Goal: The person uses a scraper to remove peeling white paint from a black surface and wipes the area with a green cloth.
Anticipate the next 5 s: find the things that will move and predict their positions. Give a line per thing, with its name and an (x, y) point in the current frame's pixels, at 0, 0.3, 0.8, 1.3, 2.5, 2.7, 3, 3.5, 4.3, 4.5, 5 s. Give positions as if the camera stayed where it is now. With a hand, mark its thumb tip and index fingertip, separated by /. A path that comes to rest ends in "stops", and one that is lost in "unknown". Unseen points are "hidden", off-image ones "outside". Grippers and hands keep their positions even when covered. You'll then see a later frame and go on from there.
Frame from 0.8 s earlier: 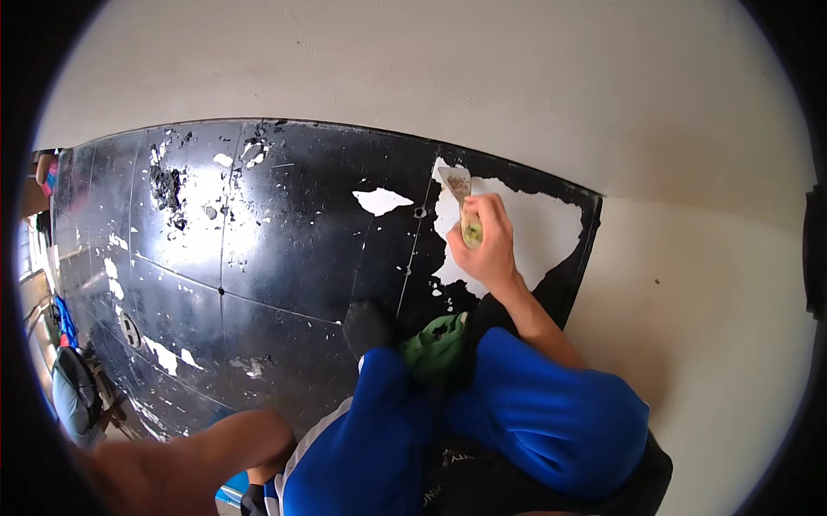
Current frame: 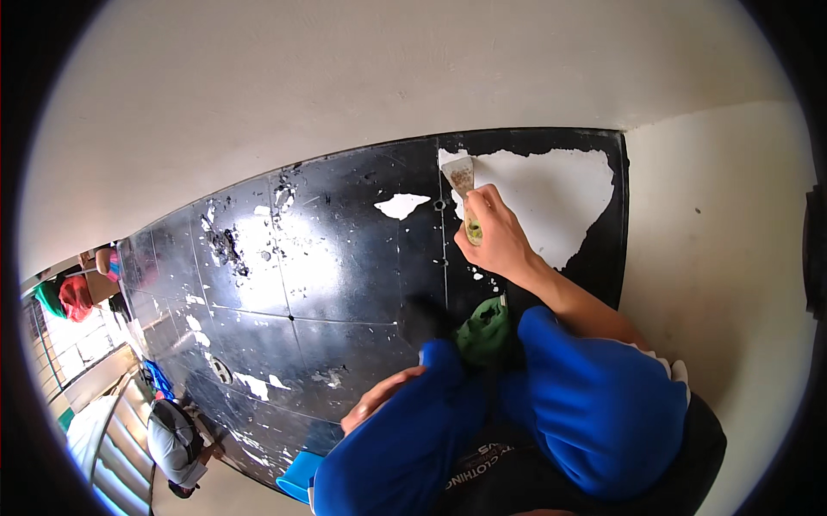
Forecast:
metal scraper with pale green handle: (467, 199) (456, 202) (458, 191) (458, 183) (475, 175) (477, 180) (474, 182) (473, 185) (467, 181) (466, 184) (469, 176)
left hand: (363, 397)/(405, 370) (449, 324)/(451, 312) (439, 308)/(441, 303) stops
right hand: (459, 225)/(469, 204) (449, 228)/(458, 203) (452, 227)/(460, 204) (450, 221)/(460, 199) (464, 206)/(474, 185) (465, 207)/(474, 186) (465, 211)/(472, 188) (464, 213)/(471, 193) (458, 216)/(466, 193) (459, 216)/(468, 195) (462, 202)/(472, 187)

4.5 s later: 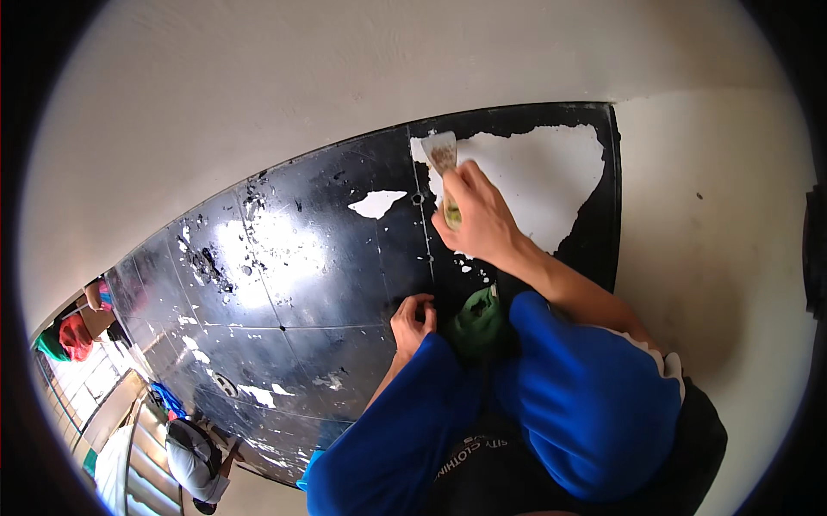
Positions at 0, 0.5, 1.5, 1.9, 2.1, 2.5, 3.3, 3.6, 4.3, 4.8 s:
metal scraper with pale green handle: (446, 175) (448, 166) (446, 182) (446, 174) (445, 187) (447, 185) (437, 163) (437, 174) (431, 183) (427, 175)
right hand: (442, 210)/(449, 187) (444, 196)/(453, 179) (440, 208)/(449, 190) (435, 203)/(442, 172) (440, 215)/(447, 197) (439, 218)/(445, 190) (431, 200)/(436, 174) (432, 211)/(436, 187) (426, 226)/(428, 200) (422, 213)/(426, 185)

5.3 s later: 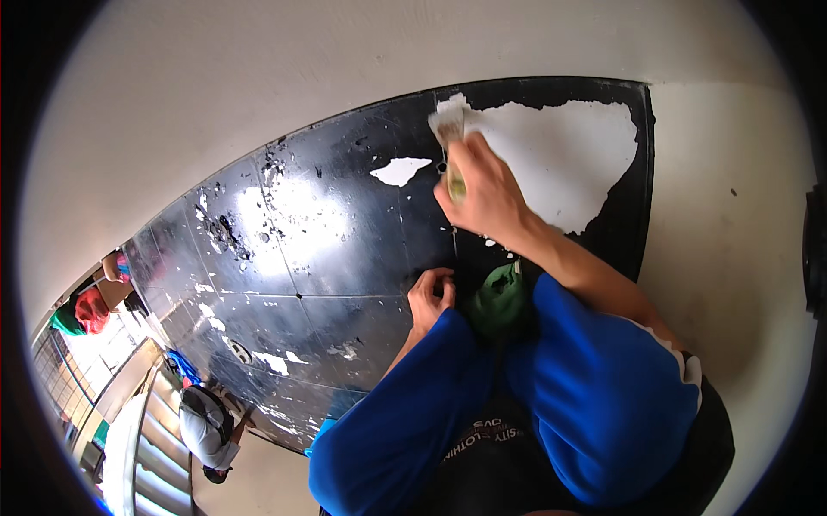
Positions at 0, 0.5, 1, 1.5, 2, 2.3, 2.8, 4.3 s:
metal scraper with pale green handle: (451, 152) (451, 154) (461, 149) (515, 176) (527, 170) (520, 183) stops
green cloth: (499, 301) (499, 301) (499, 301) (505, 286) (544, 145) (511, 100) (346, 147) (325, 180)
left hand: (447, 278)/(448, 273) (445, 278)/(447, 273) (449, 223)/(448, 209) (504, 329)/(521, 311) (536, 196)/(551, 170) (491, 119)/(490, 89) (350, 164)/(325, 143) (341, 202)/(320, 179)
right hand: (444, 178)/(452, 151) (445, 186)/(451, 163) (456, 181)/(463, 150) (532, 193)/(529, 173) (562, 197)/(558, 167) (555, 209)/(545, 176) (554, 201)/(549, 174) (537, 204)/(536, 178)

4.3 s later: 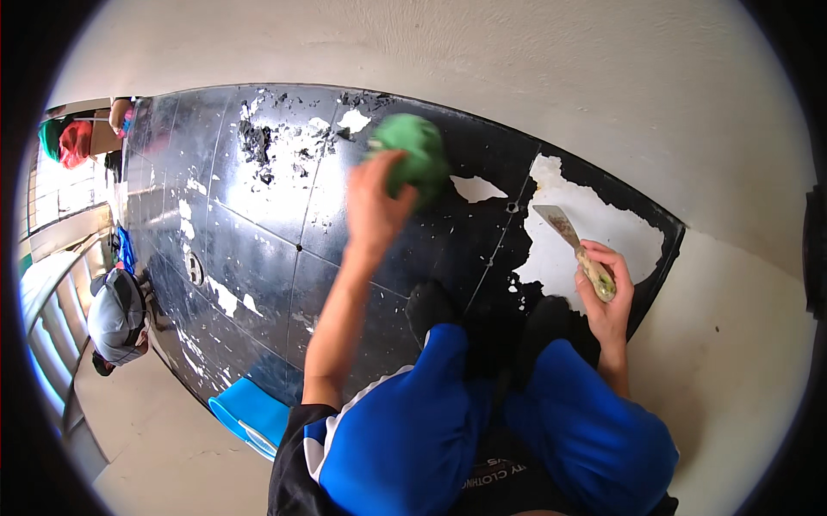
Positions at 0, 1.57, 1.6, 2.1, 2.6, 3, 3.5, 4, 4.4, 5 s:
metal scraper with pale green handle: (579, 250) (545, 203) (546, 200) (553, 203) (552, 205) (552, 196) (549, 199) (544, 206) (549, 197) (549, 198)
green cloth: (408, 157) (484, 300) stops
left hand: (408, 185)/(405, 154) (530, 182)/(533, 162) (531, 180)/(535, 164) (532, 180)/(544, 171) (530, 179)/(542, 172) (527, 176)/(539, 166) (527, 176)/(539, 167) (525, 179)/(537, 171) (527, 174)/(539, 166) (533, 179)/(540, 171)
right hand: (581, 277)/(592, 256) (532, 221)/(538, 206) (533, 220)/(537, 205) (541, 225)/(548, 209) stops

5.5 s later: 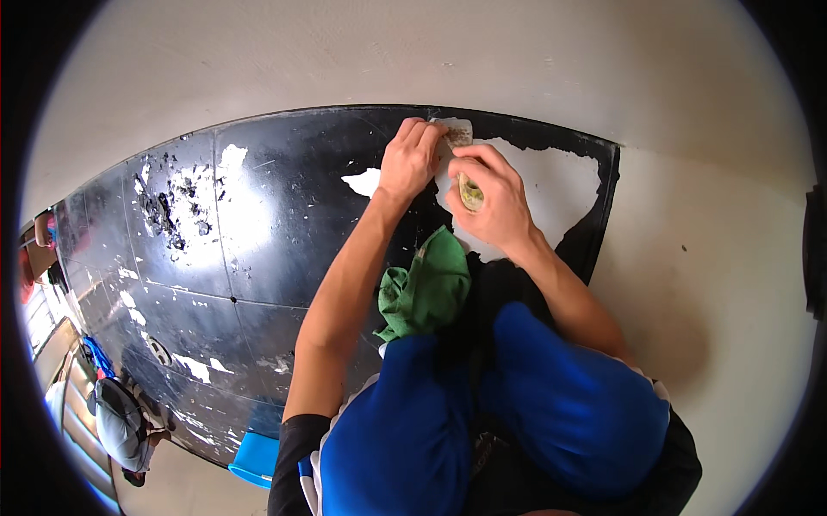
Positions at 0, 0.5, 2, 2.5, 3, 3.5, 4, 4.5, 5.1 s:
metal scraper with pale green handle: (463, 163) (461, 164) (454, 159) (460, 167) (457, 171) (453, 158) (450, 158) (448, 178) (440, 179)
right hand: (450, 194)/(454, 178) (450, 198)/(454, 180) (443, 192)/(447, 176) (448, 196)/(454, 181) (444, 201)/(448, 184) (443, 194)/(446, 176) (441, 188)/(444, 175) (433, 204)/(439, 191) (424, 210)/(430, 194)

